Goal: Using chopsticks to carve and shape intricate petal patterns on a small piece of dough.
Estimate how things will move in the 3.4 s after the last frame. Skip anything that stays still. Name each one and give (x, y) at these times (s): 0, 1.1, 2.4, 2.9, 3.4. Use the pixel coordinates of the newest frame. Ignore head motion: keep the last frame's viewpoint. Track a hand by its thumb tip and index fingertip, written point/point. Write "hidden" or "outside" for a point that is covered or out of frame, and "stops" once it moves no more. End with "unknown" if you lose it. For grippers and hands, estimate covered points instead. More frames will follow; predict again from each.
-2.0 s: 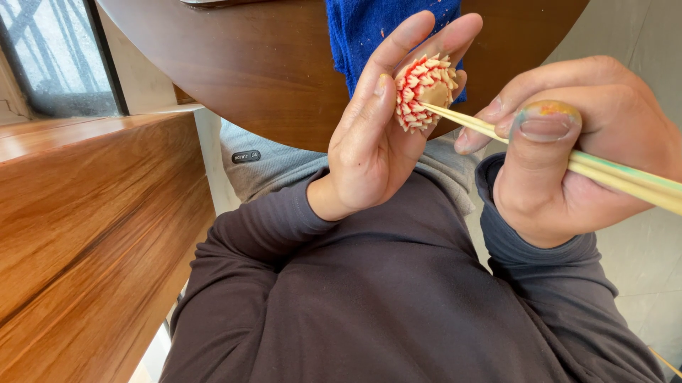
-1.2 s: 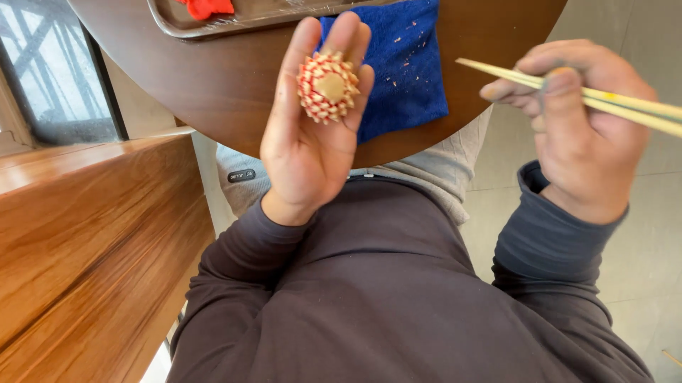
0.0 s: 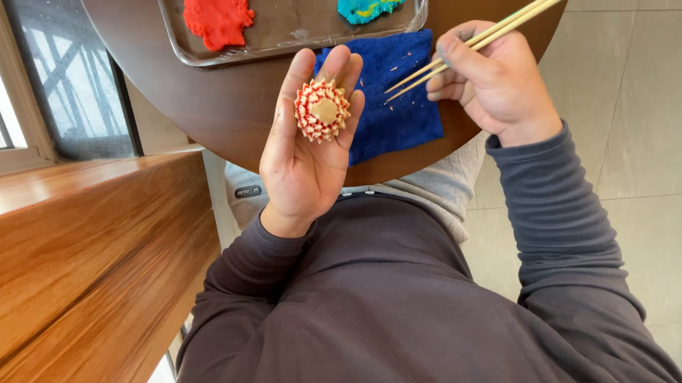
left hand: (286, 102)/(307, 55) (290, 107)/(311, 59) (294, 109)/(315, 59) (297, 108)/(317, 59) (299, 109)/(319, 59)
right hand: (444, 38)/(441, 47) (446, 42)/(451, 41) (447, 41)/(444, 48) (440, 30)/(441, 50) (454, 30)/(463, 49)

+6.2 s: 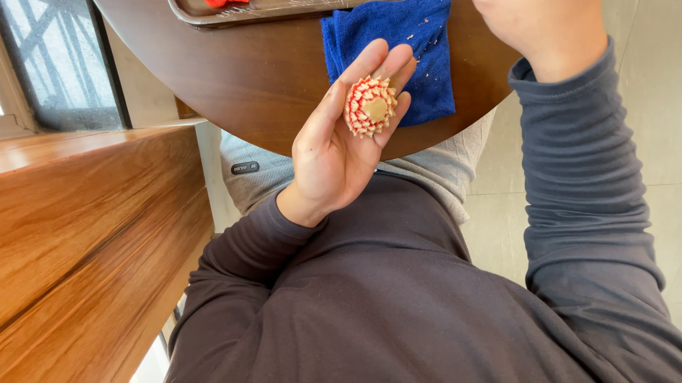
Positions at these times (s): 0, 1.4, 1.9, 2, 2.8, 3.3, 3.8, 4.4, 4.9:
red and cream dough flower: (370, 105) (402, 111) (402, 114) (402, 115) (405, 118) (408, 120) (406, 118) (406, 121) (383, 110)
pair of wooden chopsticks: hidden (533, 178) (535, 183) (534, 186) (537, 190) (539, 192) (543, 191) (535, 194) (567, 147)
left hand: (340, 85)/(381, 46) (365, 98)/(404, 34) (367, 101)/(407, 36) (366, 102)/(407, 36) (371, 105)/(411, 39) (371, 106)/(413, 41) (370, 108)/(409, 42) (370, 107)/(410, 43) (343, 97)/(378, 32)

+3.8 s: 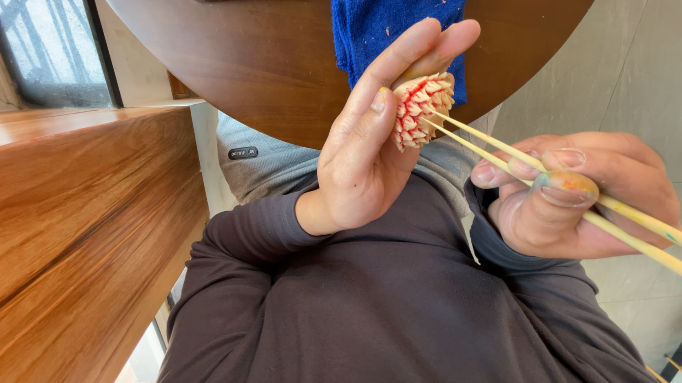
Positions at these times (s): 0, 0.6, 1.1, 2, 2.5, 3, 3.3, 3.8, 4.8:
red and cream dough flower: (422, 110) (422, 113) (397, 99) (365, 81) (362, 73) (365, 66) (377, 64) (384, 70) (387, 71)
pair of wooden chopsticks: (570, 194) (560, 197) (595, 147) (598, 30) (598, 20) (597, 9) (548, 113) (533, 131) (532, 136)
left hand: (386, 97)/(428, 26) (385, 96)/(430, 28) (356, 84)/(395, 13) (325, 60)/outside (327, 56)/outside (326, 50)/outside (339, 54)/outside (343, 67)/outside (345, 68)/(373, 1)
right hand: (576, 193)/(564, 158) (555, 194)/(549, 163) (590, 128)/(557, 133) outside/(531, 22) unknown

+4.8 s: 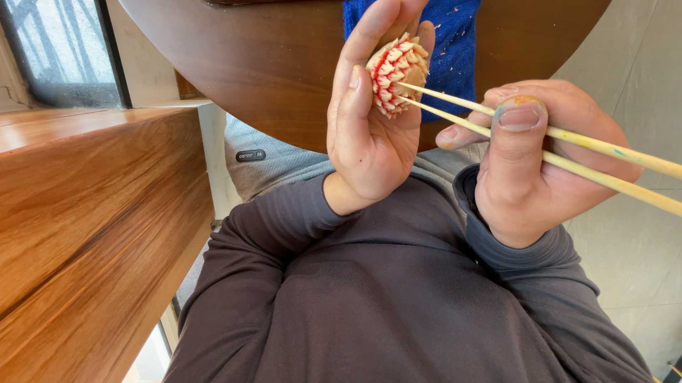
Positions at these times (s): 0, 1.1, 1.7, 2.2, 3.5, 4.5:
red and cream dough flower: (397, 74) (408, 83) (410, 84) (414, 85) (430, 96) (432, 94)
pair of wooden chopsticks: (543, 141) (555, 155) (557, 159) (561, 161) (577, 171) (632, 145)
left hand: (356, 71)/(385, 5) (368, 77)/(402, 12) (371, 76)/(408, 11) (374, 77)/(413, 13) (394, 76)/(444, 21) (402, 64)/(462, 22)
right hand: (522, 96)/(490, 111) (529, 102)/(485, 121) (527, 110)/(492, 125) (523, 97)/(493, 125) (566, 94)/(506, 127) outside/(634, 132)

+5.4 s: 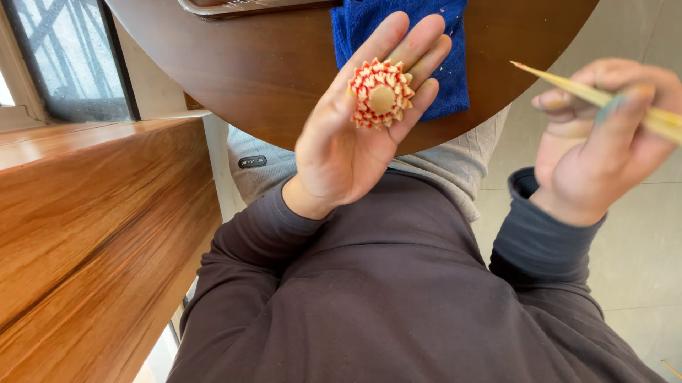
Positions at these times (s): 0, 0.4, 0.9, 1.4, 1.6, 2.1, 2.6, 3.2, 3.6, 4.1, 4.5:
red and cream dough flower: (380, 94) (407, 118) (410, 129) (412, 130) (412, 130) (413, 123) (414, 120) (416, 122) (417, 123) (419, 120) (425, 124)
pair of wooden chopsticks: (613, 103) (549, 207) (539, 217) (536, 216) (537, 217) (559, 196) (553, 180) (560, 179) (558, 177) (565, 166) (568, 143)
left hand: (353, 99)/(403, 21) (424, 145)/(431, 39) (427, 157)/(437, 48) (427, 160)/(439, 52) (426, 160)/(440, 50) (428, 153)/(444, 48) (428, 151)/(446, 48) (430, 151)/(449, 50) (431, 152)/(450, 52) (431, 153)/(453, 53) (435, 156)/(461, 64)
right hand: (642, 90)/(610, 84) (547, 211)/(537, 182) (543, 225)/(522, 197) (526, 218)/(518, 196) (526, 215)/(520, 194) (562, 201)/(541, 174) (553, 180)/(529, 157) (561, 178)/(542, 153) (558, 175)/(536, 152) (595, 170)/(565, 149) (600, 139)/(564, 127)

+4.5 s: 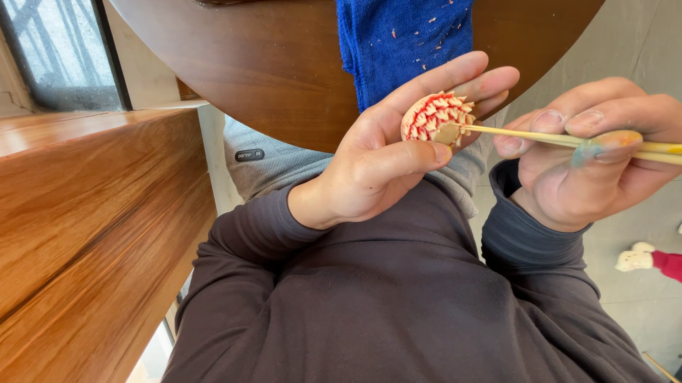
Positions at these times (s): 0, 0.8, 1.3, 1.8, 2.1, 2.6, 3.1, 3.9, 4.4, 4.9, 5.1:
red and cream dough flower: (438, 120) (441, 126) (447, 136) (450, 139) (450, 139) (449, 136) (422, 109) (430, 120) stops
pair of wooden chopsticks: (586, 144) (585, 141) (593, 110) (583, 101) (578, 97) (583, 93) (599, 109) (572, 120) (567, 116) (577, 126) (568, 131)
left hand: (449, 154)/(476, 59) (449, 160)/(481, 66) (417, 103)/(494, 85) (414, 82)/(500, 93) (413, 83)/(495, 96) (410, 80)/(496, 93) (413, 110)/(466, 54) (435, 128)/(478, 75) (434, 124)/(480, 78) stops
right hand: (623, 140)/(581, 126) (620, 139)/(579, 124) (639, 89)/(587, 87) (635, 76)/(580, 79) (626, 70)/(575, 77) (630, 63)/(575, 74) (657, 93)/(608, 90) (619, 107)/(575, 105) (605, 100)/(559, 101) (628, 114)/(579, 111) (608, 118)/(565, 119)

